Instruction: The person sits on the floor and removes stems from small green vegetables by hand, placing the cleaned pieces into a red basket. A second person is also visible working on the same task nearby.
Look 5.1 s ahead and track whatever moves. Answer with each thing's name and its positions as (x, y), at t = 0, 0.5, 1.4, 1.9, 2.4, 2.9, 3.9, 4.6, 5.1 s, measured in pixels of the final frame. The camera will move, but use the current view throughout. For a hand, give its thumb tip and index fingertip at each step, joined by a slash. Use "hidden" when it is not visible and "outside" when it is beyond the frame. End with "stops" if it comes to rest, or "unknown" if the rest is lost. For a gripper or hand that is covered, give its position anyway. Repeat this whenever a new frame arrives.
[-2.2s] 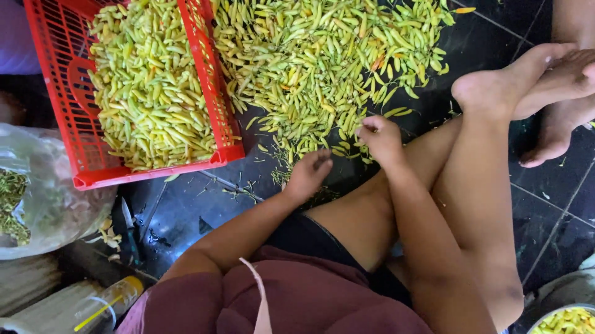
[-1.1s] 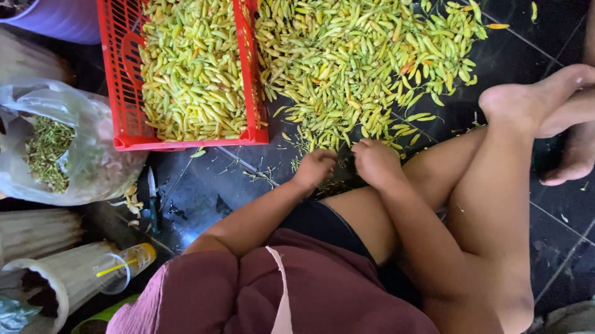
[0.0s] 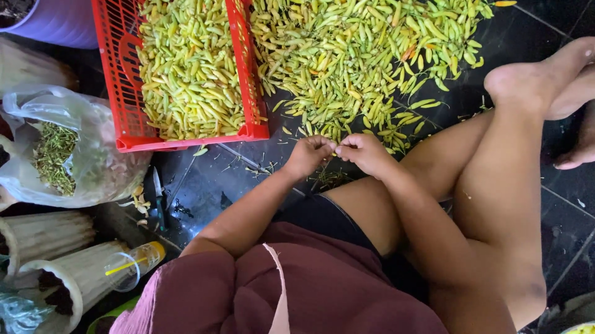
small green chili: hidden hidden (342, 146) (333, 165) hidden hidden hidden hidden hidden
left hand: (333, 146)/(333, 147) (333, 154)/(331, 157) (340, 148)/(344, 142) (336, 155)/(344, 157) (357, 147)/(352, 143) (342, 139)/(340, 142) (355, 108)/(358, 98) (353, 143)/(355, 140) (347, 145)/(348, 135)
right hand: (339, 148)/(338, 152) (355, 154)/(361, 152) (356, 139)/(351, 139) (392, 142)/(396, 131) (360, 138)/(357, 136) (348, 148)/(346, 149) (360, 145)/(359, 146) (360, 139)/(359, 139) (346, 146)/(346, 143)

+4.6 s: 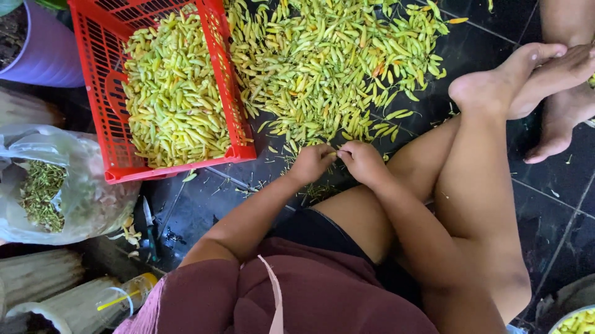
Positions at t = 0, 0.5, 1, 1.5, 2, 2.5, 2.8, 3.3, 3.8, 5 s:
left hand: (335, 155)/(336, 153) (329, 158)/(330, 148) (326, 161)/(325, 158) (318, 146)/(317, 141) (323, 148)/(325, 146) (330, 144)/(336, 149) (335, 154)/(336, 156) (203, 105)/(167, 79) (313, 132)/(312, 129) (307, 144)/(299, 140)
right hand: (340, 151)/(340, 151) (327, 158)/(327, 155) (331, 160)/(335, 158) (336, 164)/(337, 159) (331, 156)/(331, 151) (330, 153)/(332, 157) (329, 162)/(332, 164) (327, 174)/(325, 176) (330, 165)/(330, 162) (332, 168)/(335, 164)

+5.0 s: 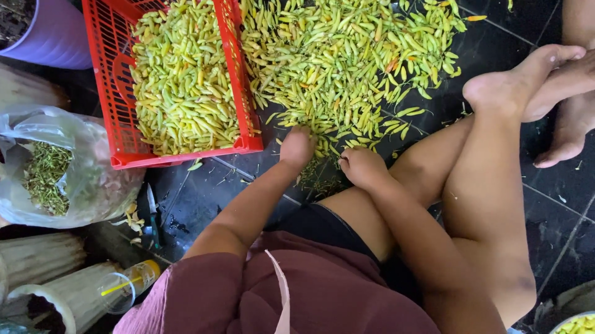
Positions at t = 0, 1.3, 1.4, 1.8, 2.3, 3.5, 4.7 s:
left hand: (315, 136)/(306, 132) (331, 159)/(327, 152) (329, 156)/(323, 152) (334, 158)/(333, 162) (246, 99)/(214, 71) (309, 141)/(312, 134) (312, 148)/(309, 151)
right hand: (340, 161)/(343, 158) (338, 154)/(330, 144) (334, 151)/(325, 143) (338, 150)/(346, 153) (342, 159)/(345, 157) (336, 162)/(333, 164) (336, 159)/(339, 150)

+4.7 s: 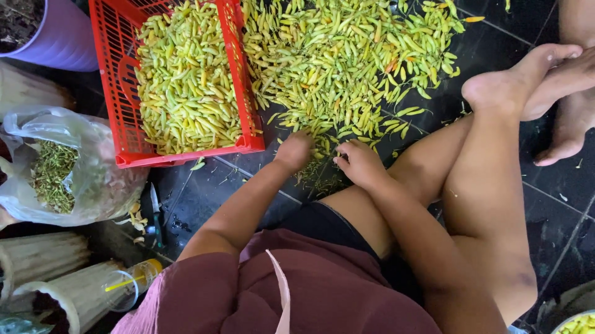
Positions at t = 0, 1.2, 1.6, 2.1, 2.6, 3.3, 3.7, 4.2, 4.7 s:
small green chili: hidden hidden (328, 148) (316, 153) hidden hidden hidden hidden hidden
left hand: (312, 148)/(309, 151) (319, 158)/(316, 154) (326, 145)/(327, 145) (320, 148)/(323, 150) (315, 167)/(310, 165) (314, 177)/(317, 175) (316, 151)/(311, 146) (328, 151)/(323, 150) (326, 159)/(323, 157)
right hand: (336, 158)/(339, 149) (340, 158)/(343, 153) (332, 159)/(334, 155) (326, 164)/(325, 171) (335, 164)/(336, 165) (328, 178)/(329, 177) (331, 166)/(333, 165) (332, 159)/(332, 158) (331, 161)/(341, 168)

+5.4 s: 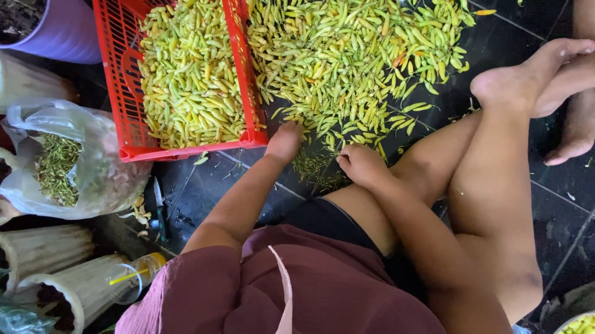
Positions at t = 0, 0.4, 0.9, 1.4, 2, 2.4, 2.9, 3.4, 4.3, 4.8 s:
small green chili: hidden (314, 139) (287, 114) hidden hidden hidden hidden hidden hidden hidden
left hand: (303, 143)/(300, 134) (319, 137)/(318, 135) (290, 116)/(297, 117) (291, 137)/(294, 140) (298, 144)/(297, 145) (320, 157)/(317, 155) (326, 161)/(328, 155) (328, 162)/(329, 160) (295, 137)/(302, 135) (320, 150)/(318, 152)
right hand: (340, 157)/(341, 157) (334, 154)/(335, 150) (336, 163)/(337, 161) (335, 162)/(336, 160) (337, 160)/(337, 161) (333, 159)/(330, 151) (334, 161)/(342, 167) (336, 157)/(341, 165) (333, 167)/(329, 168) (337, 155)/(332, 147)

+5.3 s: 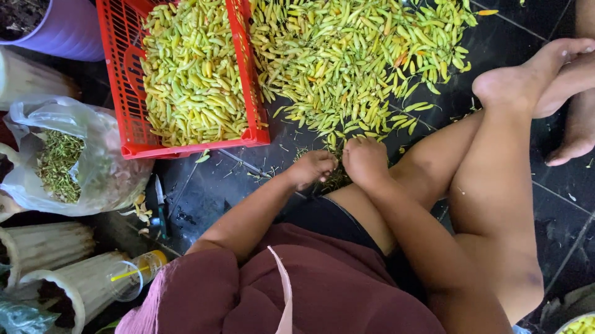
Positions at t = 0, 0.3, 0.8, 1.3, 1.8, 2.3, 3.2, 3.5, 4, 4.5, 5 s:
left hand: (334, 165)/(335, 167) (324, 140)/(324, 135) (336, 135)/(335, 133) (332, 141)/(332, 140) (337, 140)/(327, 135) (336, 145)/(335, 143) (333, 153)/(334, 153) (269, 105)/(265, 102) (328, 142)/(329, 135) (337, 136)/(334, 130) (342, 140)/(338, 137)
right hand: (347, 149)/(353, 155) (340, 154)/(344, 150) (340, 150)/(342, 144) (338, 161)/(343, 167) (343, 155)/(350, 161) (350, 147)/(350, 149) (345, 152)/(355, 160) (346, 154)/(350, 153) (345, 154)/(348, 153) (340, 150)/(344, 147) (352, 143)/(355, 156)

